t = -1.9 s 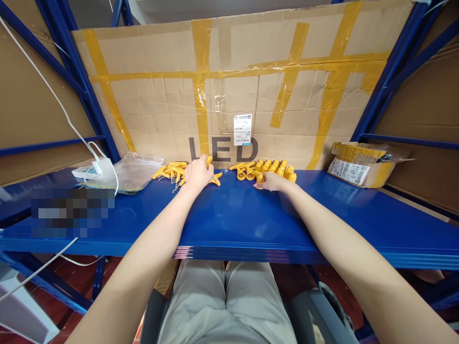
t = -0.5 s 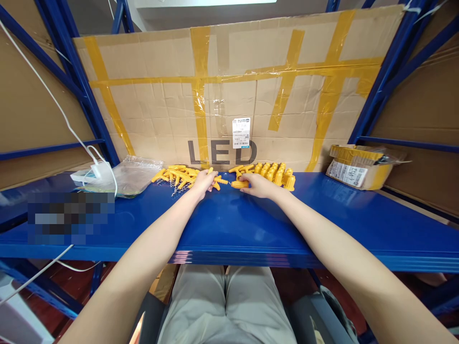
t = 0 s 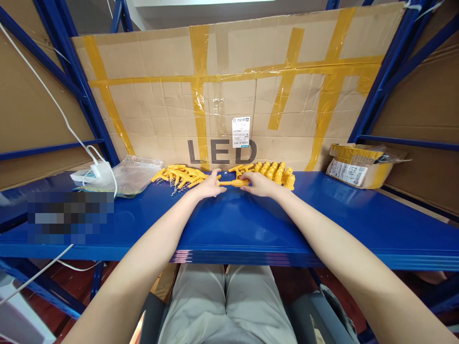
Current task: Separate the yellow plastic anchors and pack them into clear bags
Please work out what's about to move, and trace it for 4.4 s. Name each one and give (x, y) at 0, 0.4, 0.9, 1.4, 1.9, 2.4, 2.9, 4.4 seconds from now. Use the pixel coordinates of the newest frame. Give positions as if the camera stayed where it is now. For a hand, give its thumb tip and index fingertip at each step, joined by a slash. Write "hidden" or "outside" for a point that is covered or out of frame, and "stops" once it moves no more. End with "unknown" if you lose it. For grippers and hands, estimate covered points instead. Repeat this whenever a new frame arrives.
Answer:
yellow T-handle corkscrew: (222, 183) (222, 185) (221, 185) (221, 185) (220, 184) (221, 185) (220, 185) (239, 165)
yellow plastic sleeve: (241, 183) (241, 185) (239, 184) (240, 184) (240, 183) (240, 184) (239, 183) (250, 166)
left hand: (227, 190)/(222, 171) (219, 189)/(223, 183) (218, 189)/(218, 186) (219, 189)/(219, 186) (219, 189)/(219, 186) (222, 190)/(218, 186) (222, 190)/(218, 185) (217, 180)/(217, 175)
right hand: (241, 188)/(239, 182) (242, 190)/(238, 183) (244, 189)/(239, 179) (242, 176)/(246, 189) (242, 184)/(244, 188) (242, 175)/(245, 192) (241, 184)/(241, 185) (242, 169)/(244, 162)

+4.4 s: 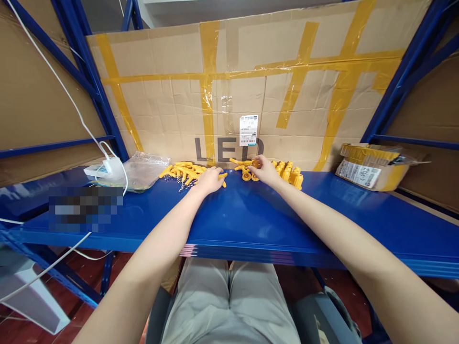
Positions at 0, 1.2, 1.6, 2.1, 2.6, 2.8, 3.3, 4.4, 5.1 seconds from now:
yellow T-handle corkscrew: (222, 177) (221, 180) (222, 179) (223, 171) (223, 165) (219, 164) (224, 173) (228, 184) (225, 186)
yellow plastic sleeve: hidden hidden hidden hidden (266, 166) (263, 169) (253, 180) (248, 185) (247, 185)
left hand: (223, 177)/(223, 172) (218, 185)/(221, 172) (218, 183)/(222, 170) (221, 176)/(219, 154) (219, 171)/(223, 157) (219, 168)/(219, 157) (231, 166)/(219, 164) (227, 190)/(229, 182) (223, 191)/(225, 187)
right hand: (249, 167)/(250, 161) (268, 175)/(267, 164) (269, 176)/(269, 171) (272, 175)/(270, 169) (272, 166)/(269, 163) (260, 171)/(260, 165) (247, 187)/(251, 182) (248, 191)/(245, 186) (249, 192)/(248, 186)

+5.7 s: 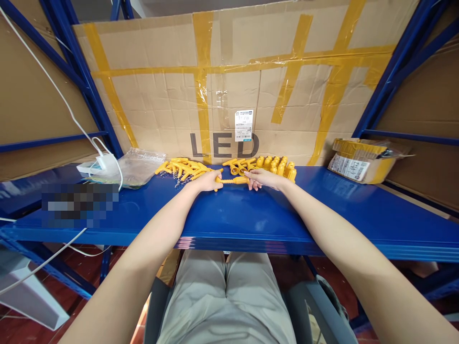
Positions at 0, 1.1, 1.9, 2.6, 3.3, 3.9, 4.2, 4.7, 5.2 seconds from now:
right hand: (240, 172)/(248, 183) (242, 175)/(249, 187) (243, 180)/(251, 185) (243, 181)/(251, 186) (243, 186)/(246, 182) (243, 188)/(247, 181) (243, 186)/(247, 187) (239, 187)/(236, 176) (237, 188)/(241, 189)

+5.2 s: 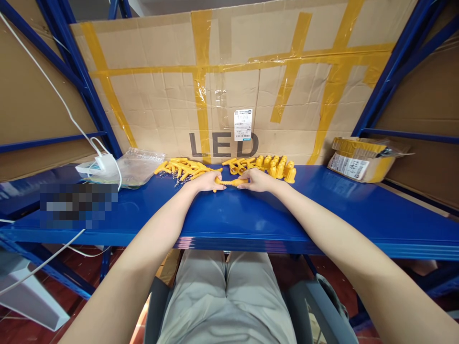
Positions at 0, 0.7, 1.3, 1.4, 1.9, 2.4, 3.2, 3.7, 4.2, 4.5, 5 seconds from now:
yellow T-handle corkscrew: (221, 183) (221, 181) (223, 182) (223, 182) (224, 181) (224, 182) (224, 182) (224, 180) (227, 165) (228, 155) (220, 161)
yellow plastic sleeve: (240, 183) (241, 179) (242, 182) (242, 182) (242, 181) (243, 182) (242, 182) (242, 181) (243, 165) (241, 159) hidden
left hand: (225, 189)/(220, 182) (226, 189)/(220, 182) (226, 189)/(222, 182) (226, 188)/(222, 182) (226, 188)/(224, 181) (226, 189)/(223, 182) (224, 188)/(224, 182) (225, 187)/(225, 180) (225, 174)/(221, 159) (222, 172)/(219, 163) (215, 170)/(214, 168)
right hand: (237, 188)/(241, 189) (236, 187)/(239, 183) (235, 185)/(241, 189) (235, 184)/(241, 189) (236, 182)/(241, 189) (237, 187)/(238, 188) (237, 184)/(241, 190) (238, 181)/(244, 188) (247, 165)/(246, 163) (238, 163)/(236, 156) (222, 166)/(221, 166)

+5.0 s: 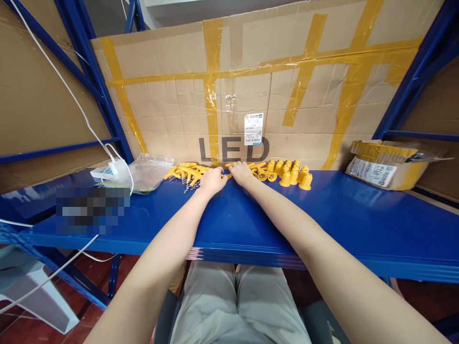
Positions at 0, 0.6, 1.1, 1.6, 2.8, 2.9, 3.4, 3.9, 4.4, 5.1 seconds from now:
yellow T-handle corkscrew: hidden hidden hidden (209, 175) (220, 163) (221, 164) (219, 171) (222, 174) (223, 176) (225, 177)
yellow plastic sleeve: hidden hidden hidden (283, 179) (264, 180) (263, 181) (262, 181) (252, 186) stops
left hand: (225, 175)/(223, 173) (223, 179)/(221, 179) (214, 184)/(216, 178) (208, 181)/(212, 177) (226, 163)/(220, 165) (225, 164)/(219, 166) (223, 168)/(215, 160) (226, 170)/(216, 162) (227, 172)/(218, 164) (229, 174)/(221, 165)
right hand: (232, 170)/(230, 170) (229, 176)/(228, 169) (276, 169)/(274, 160) (283, 173)/(279, 172) (259, 190)/(266, 189) (258, 190)/(265, 190) (258, 189)/(262, 186) (252, 191)/(249, 184) (250, 191)/(250, 187) (255, 190)/(255, 187)

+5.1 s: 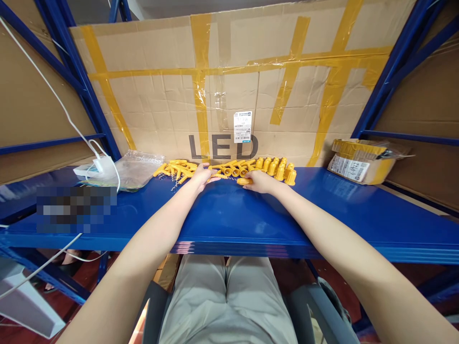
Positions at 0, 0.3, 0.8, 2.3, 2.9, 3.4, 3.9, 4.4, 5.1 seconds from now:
yellow T-handle corkscrew: (215, 174) (221, 181) (223, 181) stops
left hand: (219, 171)/(211, 163) (225, 177)/(220, 167) (222, 188)/(223, 170) (222, 189)/(222, 187) stops

